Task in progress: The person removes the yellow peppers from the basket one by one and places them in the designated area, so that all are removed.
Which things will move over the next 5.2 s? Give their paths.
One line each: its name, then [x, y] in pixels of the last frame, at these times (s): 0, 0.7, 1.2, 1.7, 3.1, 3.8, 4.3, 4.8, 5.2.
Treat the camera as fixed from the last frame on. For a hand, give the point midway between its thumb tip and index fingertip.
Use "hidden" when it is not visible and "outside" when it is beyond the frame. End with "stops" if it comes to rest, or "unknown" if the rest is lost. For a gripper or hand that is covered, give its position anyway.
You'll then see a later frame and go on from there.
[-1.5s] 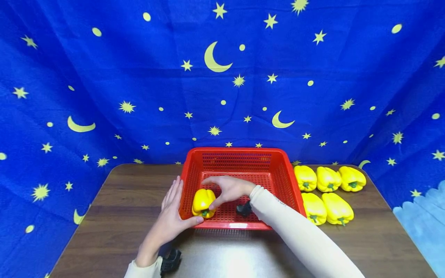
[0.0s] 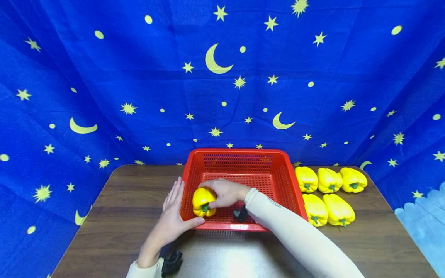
yellow bell pepper: [204, 202] [212, 194] [221, 188] [236, 187] [284, 184] [317, 192] [335, 195] [351, 198] [358, 200]
right hand: [201, 198] [209, 189] [221, 183] [237, 182] [286, 181] [318, 188] [337, 191] [354, 193] [360, 196]

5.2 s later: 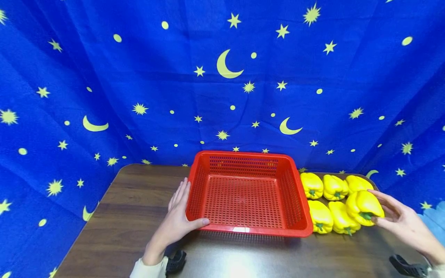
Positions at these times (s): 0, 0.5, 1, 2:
yellow bell pepper: [364, 208] [370, 210] [374, 214] [371, 218]
right hand: [366, 203] [372, 206] [377, 209] [374, 214]

